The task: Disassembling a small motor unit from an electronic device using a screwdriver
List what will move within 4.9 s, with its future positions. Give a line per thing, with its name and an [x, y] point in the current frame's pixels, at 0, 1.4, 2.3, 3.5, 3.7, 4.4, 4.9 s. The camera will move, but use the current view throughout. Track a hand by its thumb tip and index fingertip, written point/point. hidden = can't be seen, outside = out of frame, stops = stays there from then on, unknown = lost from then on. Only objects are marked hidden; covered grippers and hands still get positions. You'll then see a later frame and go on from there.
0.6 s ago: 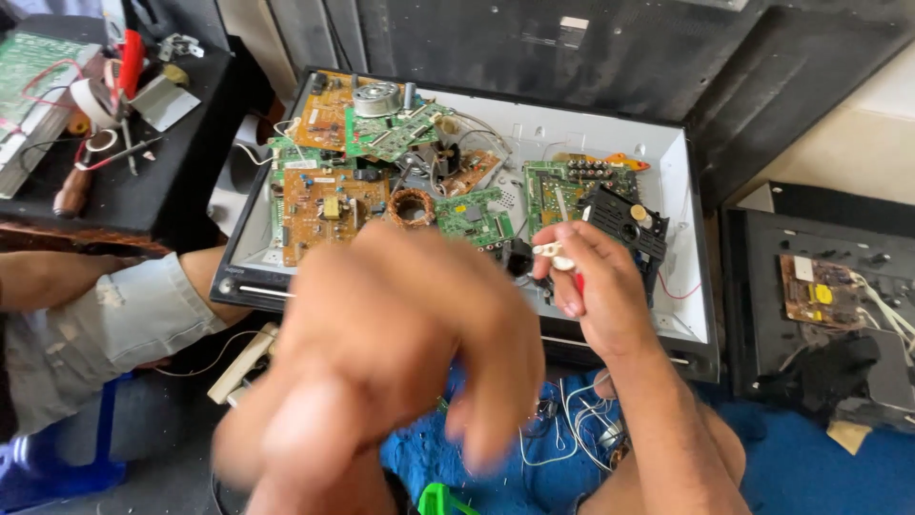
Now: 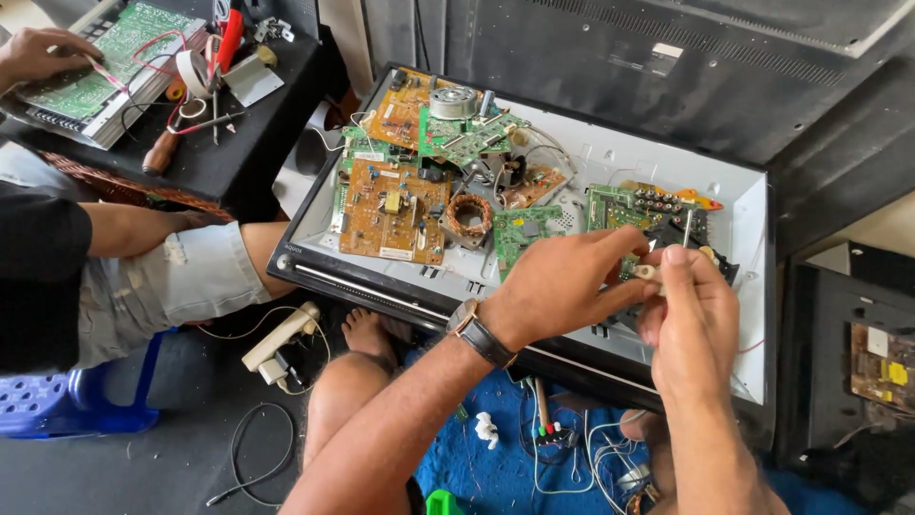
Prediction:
red-handled screwdriver: [686, 240] [624, 279] [639, 293] [659, 310] [663, 323] [648, 303] [625, 283]
yellow gear on white plastic shaft: [648, 272] [578, 200] [580, 204] [657, 245] [673, 278] [631, 224] [606, 231]
left hand: [648, 289]/[635, 253] [564, 182]/[568, 198] [596, 203]/[605, 184] [658, 265]/[667, 201] [675, 313]/[700, 233] [642, 241]/[661, 213] [605, 200]/[625, 205]
right hand: [680, 254]/[650, 260] [636, 289]/[627, 260] [648, 288]/[636, 263] [674, 269]/[644, 270] [677, 277]/[651, 282] [662, 267]/[633, 246] [638, 270]/[619, 267]

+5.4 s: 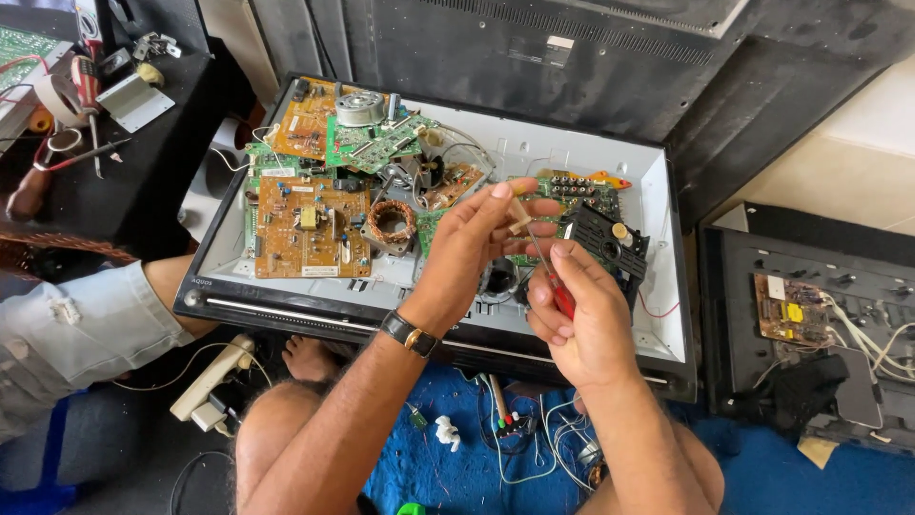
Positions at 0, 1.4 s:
red-handled screwdriver: [555, 283] [630, 273]
yellow gear on white plastic shaft: [518, 215] [614, 223]
left hand: [502, 184]/[534, 184] [533, 216]/[547, 211]
right hand: [557, 252]/[534, 246] [636, 275]/[629, 233]

